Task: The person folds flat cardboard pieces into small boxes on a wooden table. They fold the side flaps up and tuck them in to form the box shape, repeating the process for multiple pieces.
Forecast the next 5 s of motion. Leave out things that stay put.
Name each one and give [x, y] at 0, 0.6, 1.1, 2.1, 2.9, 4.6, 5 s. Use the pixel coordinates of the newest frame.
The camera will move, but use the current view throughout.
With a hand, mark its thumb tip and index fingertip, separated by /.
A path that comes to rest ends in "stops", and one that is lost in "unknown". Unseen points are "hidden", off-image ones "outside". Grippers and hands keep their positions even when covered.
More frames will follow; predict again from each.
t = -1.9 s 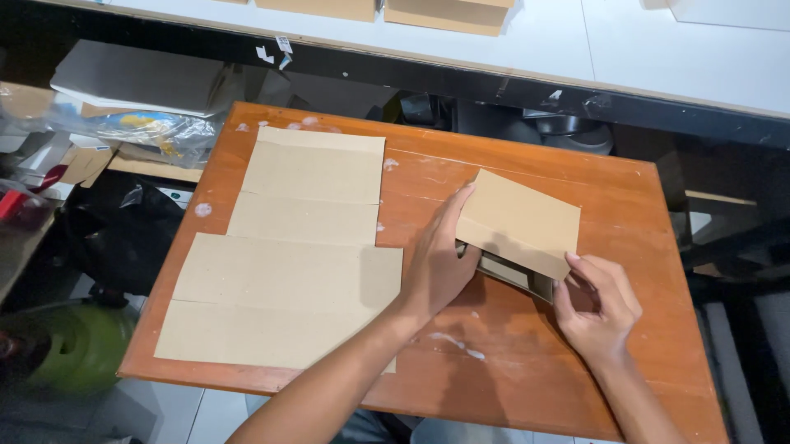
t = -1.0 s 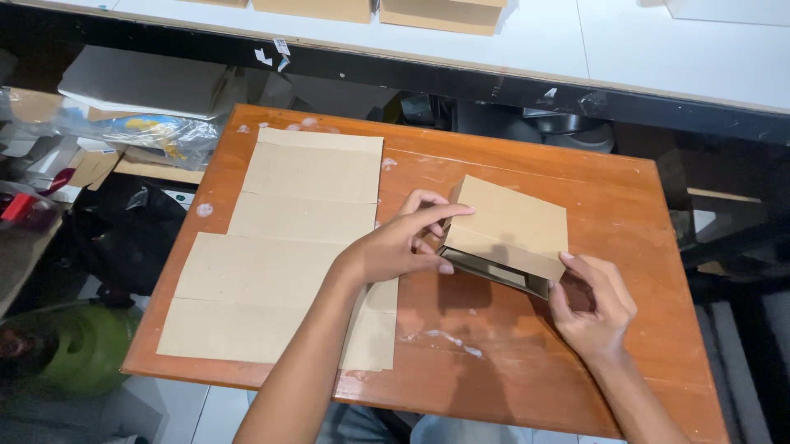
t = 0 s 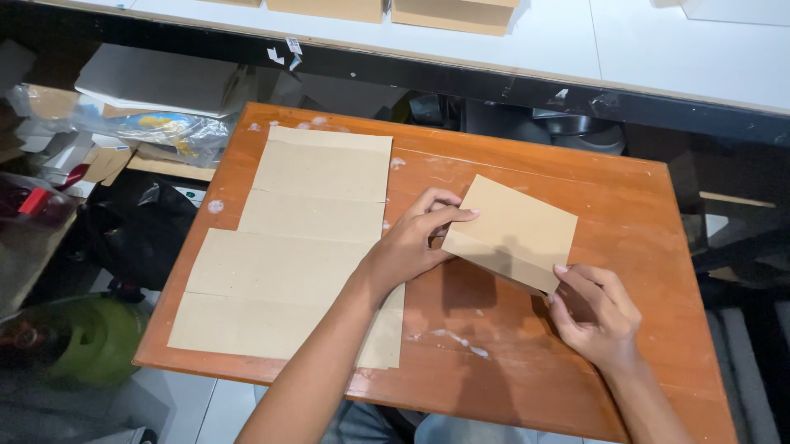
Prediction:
left hand: [463, 246]/[478, 218] [467, 263]/[479, 220] [469, 259]/[480, 220] [461, 244]/[478, 222] [482, 258]/[496, 201] [430, 219]/[435, 200] [268, 373]/[285, 319]
right hand: [557, 290]/[563, 270] [549, 300]/[559, 276] [552, 288]/[562, 270] [554, 276]/[565, 264] [535, 283]/[552, 196] outside [404, 389]/[394, 331]

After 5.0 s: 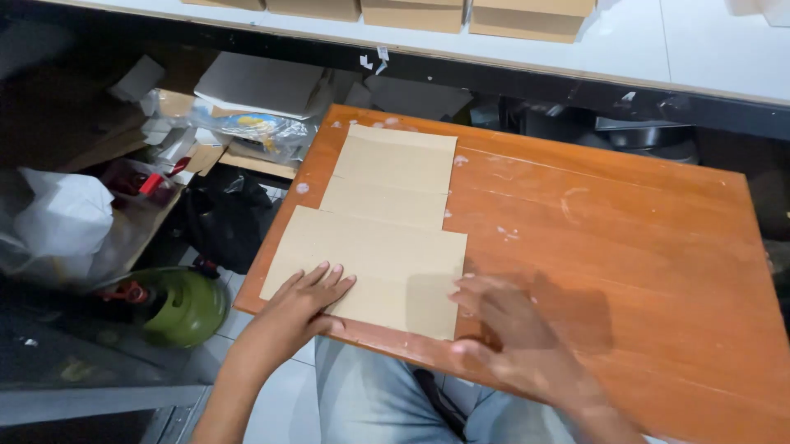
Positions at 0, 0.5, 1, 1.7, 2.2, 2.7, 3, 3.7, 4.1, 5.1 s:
flat T-shaped cardboard box blank: [380, 231] [406, 251] [547, 279] [550, 273] [552, 274] [548, 271] [552, 273] [550, 270] [551, 272] [582, 278]
left hand: [335, 326]/[352, 281] [321, 336]/[359, 310] [504, 350]/[492, 349] [500, 319]/[508, 300] [498, 316]/[508, 299] [494, 311]/[507, 303] [497, 312]/[508, 300] [498, 312]/[508, 285] [453, 302]/[447, 255] [460, 302]/[453, 252]
right hand: [457, 343]/[451, 293] [479, 342]/[470, 337] [629, 393]/[624, 377] [549, 345]/[550, 317] [493, 342]/[505, 264] [578, 359]/[607, 272] [492, 341]/[523, 253] [587, 359]/[613, 276] [590, 357]/[605, 284] [625, 367]/[634, 300]

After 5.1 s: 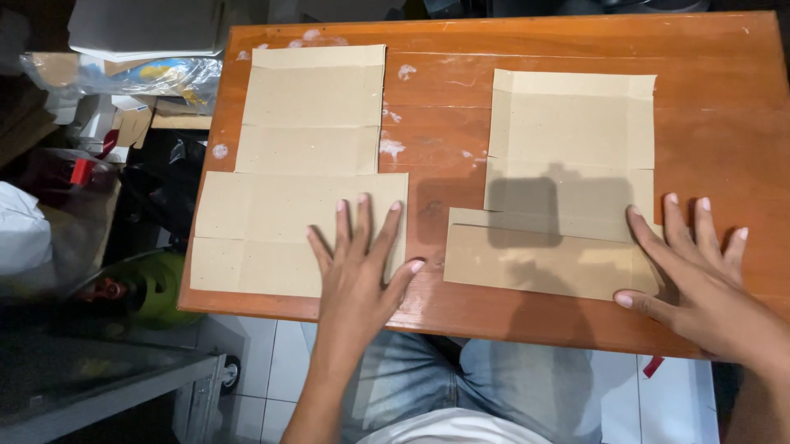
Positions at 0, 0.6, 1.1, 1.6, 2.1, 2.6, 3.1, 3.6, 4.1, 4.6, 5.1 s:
flat T-shaped cardboard box blank: [568, 197] [558, 195] [558, 192] [559, 193] [555, 190] [557, 191] [554, 191] [553, 192] [557, 192] [563, 196] [552, 193]
left hand: [423, 263]/[405, 206] [476, 284]/[504, 246] [481, 282]/[505, 246] [490, 284]/[505, 247] [483, 283]/[504, 246] [482, 283]/[504, 246] [483, 285]/[504, 247] [481, 285]/[489, 224] [486, 288]/[494, 232] [438, 261]/[446, 228] [438, 277]/[422, 229]
right hand: [620, 292]/[630, 213] [502, 275]/[517, 188] [595, 293]/[607, 198] [499, 277]/[512, 191] [602, 287]/[624, 198] [493, 265]/[513, 180] [608, 284]/[647, 193] [474, 274]/[493, 187] [649, 288]/[705, 195] [561, 300]/[559, 218] [542, 323]/[529, 290]

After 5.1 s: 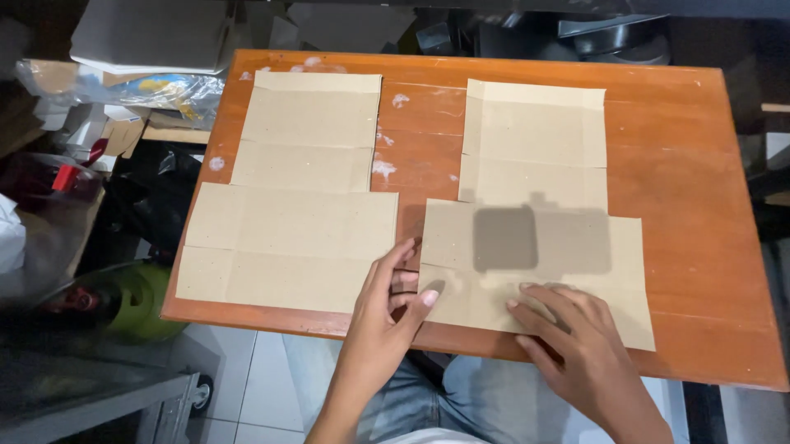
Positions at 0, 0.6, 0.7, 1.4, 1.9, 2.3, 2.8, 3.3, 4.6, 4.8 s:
flat T-shaped cardboard box blank: [533, 216] [527, 205] [527, 205] [510, 209] stops
left hand: [427, 289]/[413, 244] [488, 340]/[495, 300] [488, 340]/[495, 301] [461, 363]/[490, 336] [463, 361]/[491, 332] [464, 367]/[492, 332] [468, 369]/[493, 333] [468, 379]/[493, 336] [474, 374]/[493, 335] [480, 361]/[492, 341]
right hand: [523, 339]/[512, 307] [534, 315]/[522, 295] [530, 299]/[524, 279] [474, 277]/[468, 219] [471, 272]/[465, 217] [456, 287]/[462, 213] [454, 296]/[461, 218] [456, 308]/[462, 225] [458, 257]/[462, 194] [469, 237]/[469, 200]

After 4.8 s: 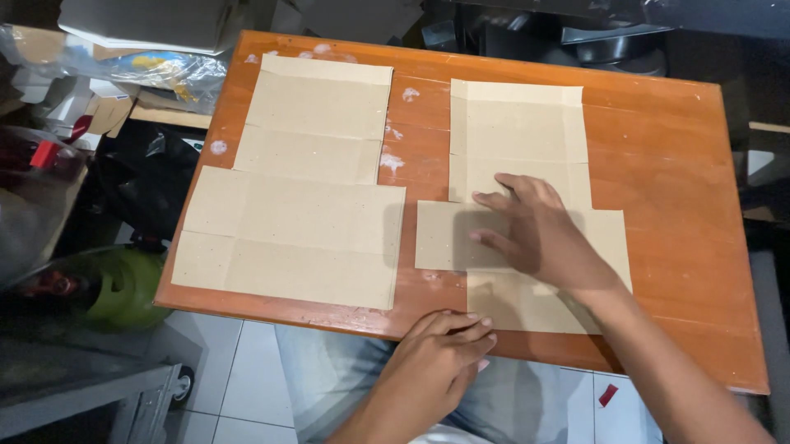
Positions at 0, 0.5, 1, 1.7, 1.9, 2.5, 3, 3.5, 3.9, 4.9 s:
left hand: [483, 361]/[495, 341] [438, 238]/[417, 198] [462, 209]/[440, 185] [535, 328]/[505, 268] [539, 343]/[504, 271] stops
right hand: [474, 238]/[475, 201] [471, 184]/[478, 148] [480, 177]/[484, 144] [471, 226]/[465, 163] [471, 199]/[473, 147] [457, 208]/[480, 124] [453, 243]/[462, 147] [455, 256]/[450, 164] [456, 225]/[462, 131] [457, 220]/[463, 133]

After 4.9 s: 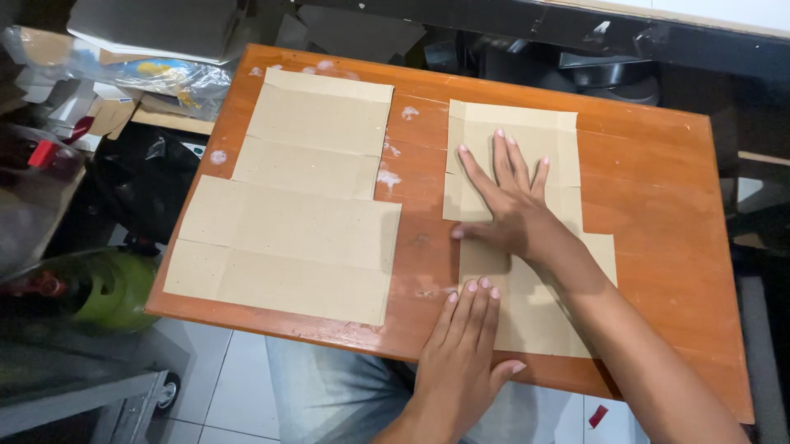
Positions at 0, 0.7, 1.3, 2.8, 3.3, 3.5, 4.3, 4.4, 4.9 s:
left hand: [524, 362]/[495, 290] [520, 360]/[497, 288] [473, 215]/[458, 200] [519, 322]/[503, 232] stops
right hand: [451, 236]/[459, 151] [476, 180]/[480, 134] [504, 151]/[507, 131] [452, 192]/[464, 128] [452, 199]/[460, 134] [449, 222]/[458, 135] [458, 210]/[457, 136] [458, 221]/[457, 135] [464, 168]/[456, 134]

